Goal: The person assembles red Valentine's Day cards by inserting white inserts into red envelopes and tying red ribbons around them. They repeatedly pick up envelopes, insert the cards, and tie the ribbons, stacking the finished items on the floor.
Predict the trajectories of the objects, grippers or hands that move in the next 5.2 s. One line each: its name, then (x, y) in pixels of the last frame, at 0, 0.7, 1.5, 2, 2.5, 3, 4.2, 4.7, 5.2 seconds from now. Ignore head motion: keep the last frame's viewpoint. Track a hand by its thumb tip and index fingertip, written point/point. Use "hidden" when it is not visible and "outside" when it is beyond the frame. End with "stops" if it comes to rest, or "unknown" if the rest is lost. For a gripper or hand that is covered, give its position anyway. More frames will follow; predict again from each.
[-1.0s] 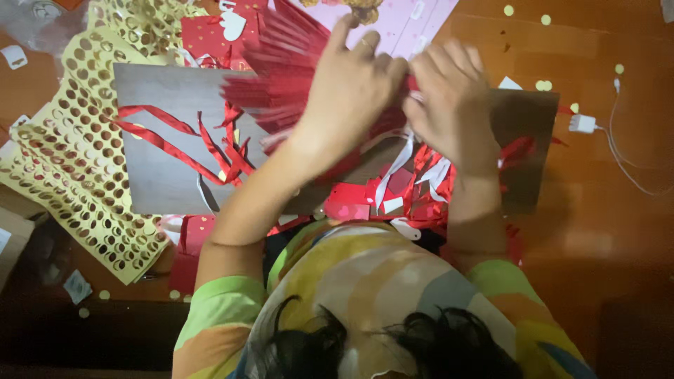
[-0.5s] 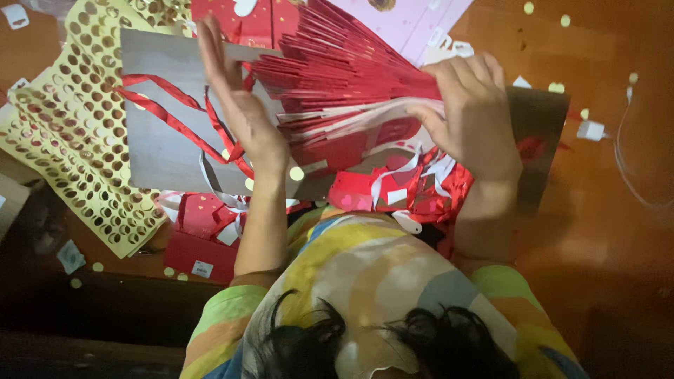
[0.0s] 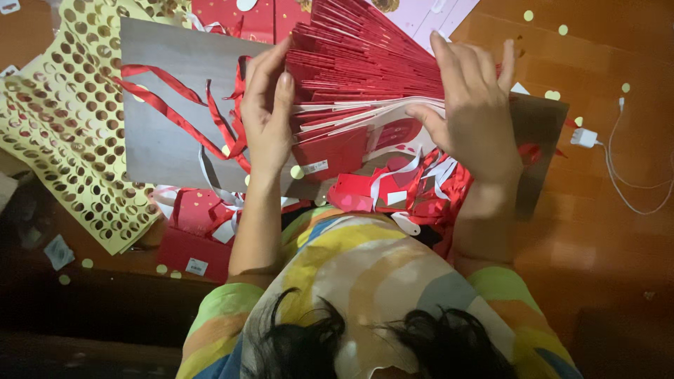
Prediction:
stack of folded red and white gift bags: (366, 89) (367, 95) (370, 92) (386, 107) (385, 85) (375, 83) (380, 91) (354, 109) (341, 109)
left hand: (289, 78)/(282, 43) (345, 145)/(314, 80) (324, 134)/(302, 109) (343, 156)/(335, 129) (352, 126)/(332, 98) (350, 128)/(265, 60) (383, 89)/(389, 59) (353, 81)/(337, 48) (385, 155)/(403, 83)
right hand: (406, 113)/(439, 42) (398, 122)/(433, 36) (435, 78)/(437, 37) (420, 102)/(422, 55) (416, 102)/(424, 39) (392, 129)/(421, 46) (394, 105)/(411, 86) (365, 66)/(361, 50) unknown

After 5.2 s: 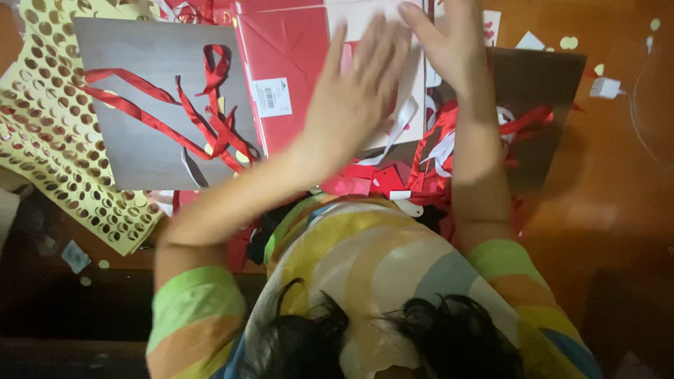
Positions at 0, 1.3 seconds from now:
left hand: (385, 125)/(397, 41) (321, 89)/(246, 24)

